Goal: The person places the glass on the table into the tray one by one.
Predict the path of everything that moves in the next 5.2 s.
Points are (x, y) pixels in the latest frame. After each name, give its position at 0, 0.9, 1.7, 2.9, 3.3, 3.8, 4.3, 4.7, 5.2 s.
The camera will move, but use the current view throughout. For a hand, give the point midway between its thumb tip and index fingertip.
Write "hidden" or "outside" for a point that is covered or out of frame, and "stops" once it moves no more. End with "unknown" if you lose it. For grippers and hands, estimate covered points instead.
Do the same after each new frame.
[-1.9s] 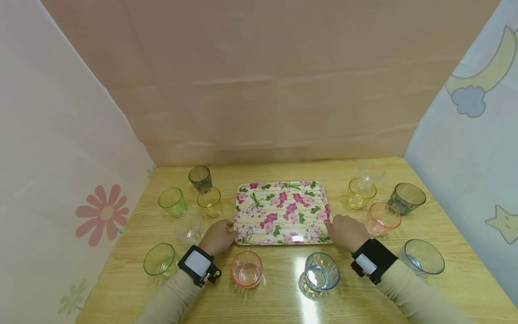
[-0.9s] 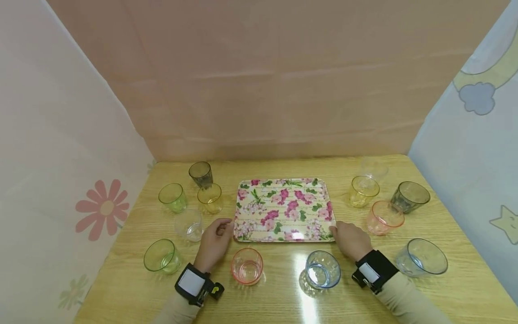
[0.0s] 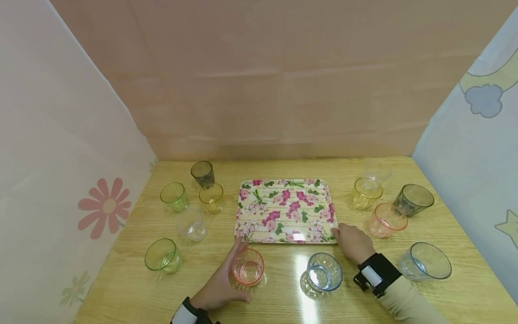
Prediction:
pink glass: (248, 267) (245, 260) (243, 195) (249, 181) stops
left hand: (249, 265) (255, 263) (250, 194) (254, 181) (254, 180) (251, 178) (245, 164) (254, 167) (301, 224)

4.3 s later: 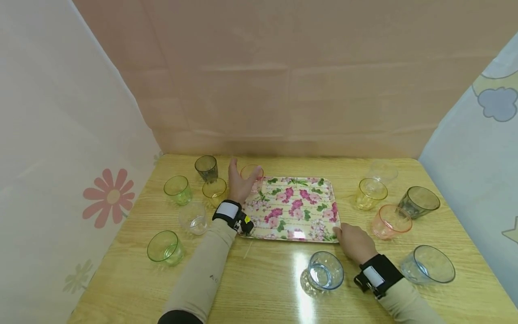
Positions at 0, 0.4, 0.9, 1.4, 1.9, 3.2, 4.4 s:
short blue glass: (325, 272) (325, 272) (325, 272) (325, 272) (324, 271) (278, 214) (252, 196)
left hand: (249, 161) (258, 163) (304, 223) (326, 268) (333, 276) (286, 214) (257, 196)

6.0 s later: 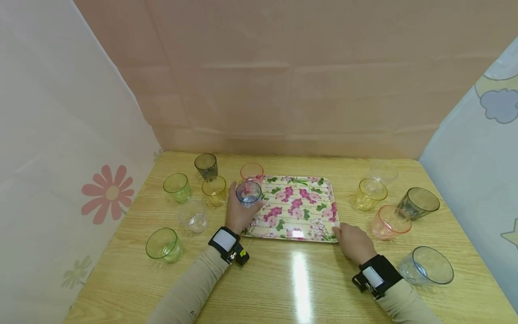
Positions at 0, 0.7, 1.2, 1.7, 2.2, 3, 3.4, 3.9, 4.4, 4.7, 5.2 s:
green glass: (164, 245) (164, 245) (164, 245) (164, 245) (164, 245) (164, 245) (164, 244) (161, 244) (154, 234) (183, 230) (224, 223)
left hand: (251, 192) (255, 188) (252, 186) (215, 203) (148, 220) (150, 237) (165, 239) (167, 241) (165, 231) (192, 229) (235, 224)

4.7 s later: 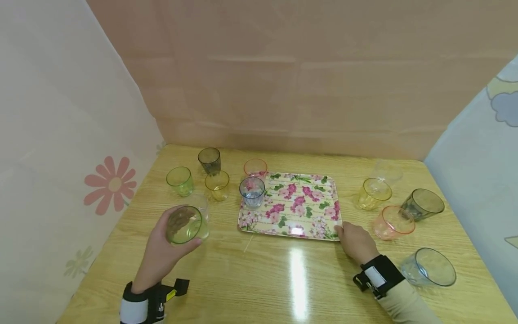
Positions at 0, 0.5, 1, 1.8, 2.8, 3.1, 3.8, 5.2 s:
green glass: (186, 225) (227, 219) (245, 215) (249, 214) stops
left hand: (195, 224) (238, 220) (254, 213) (257, 212) (255, 211) (245, 203) (241, 201) (242, 205)
right hand: (345, 237) (346, 237) (346, 237) (346, 237) (346, 237) (346, 237) (346, 236) (356, 233)

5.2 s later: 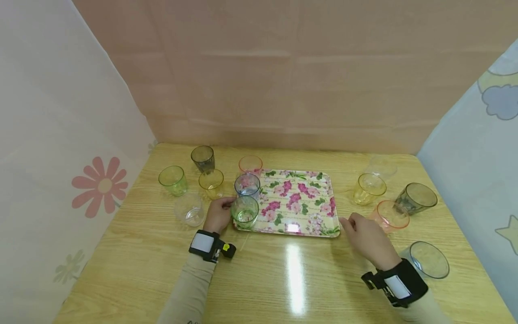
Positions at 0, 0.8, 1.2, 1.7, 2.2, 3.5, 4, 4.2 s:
tall blue-grey glass: (425, 260) (425, 260) (425, 260) (425, 260) (424, 259) (383, 207) (333, 182) (312, 174)
right hand: (352, 229) (466, 231) (473, 259) (446, 259) (431, 261) (389, 209) (338, 182) (316, 174)

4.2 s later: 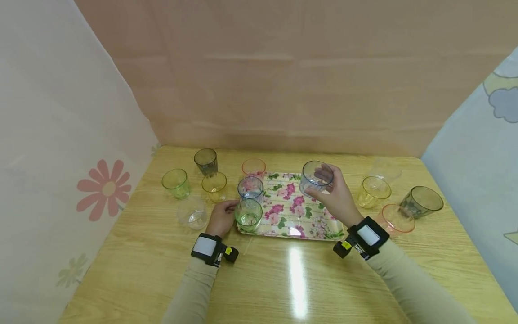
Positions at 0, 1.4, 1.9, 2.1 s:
tall blue-grey glass: (316, 177) (277, 173) stops
right hand: (320, 177) (282, 172) stops

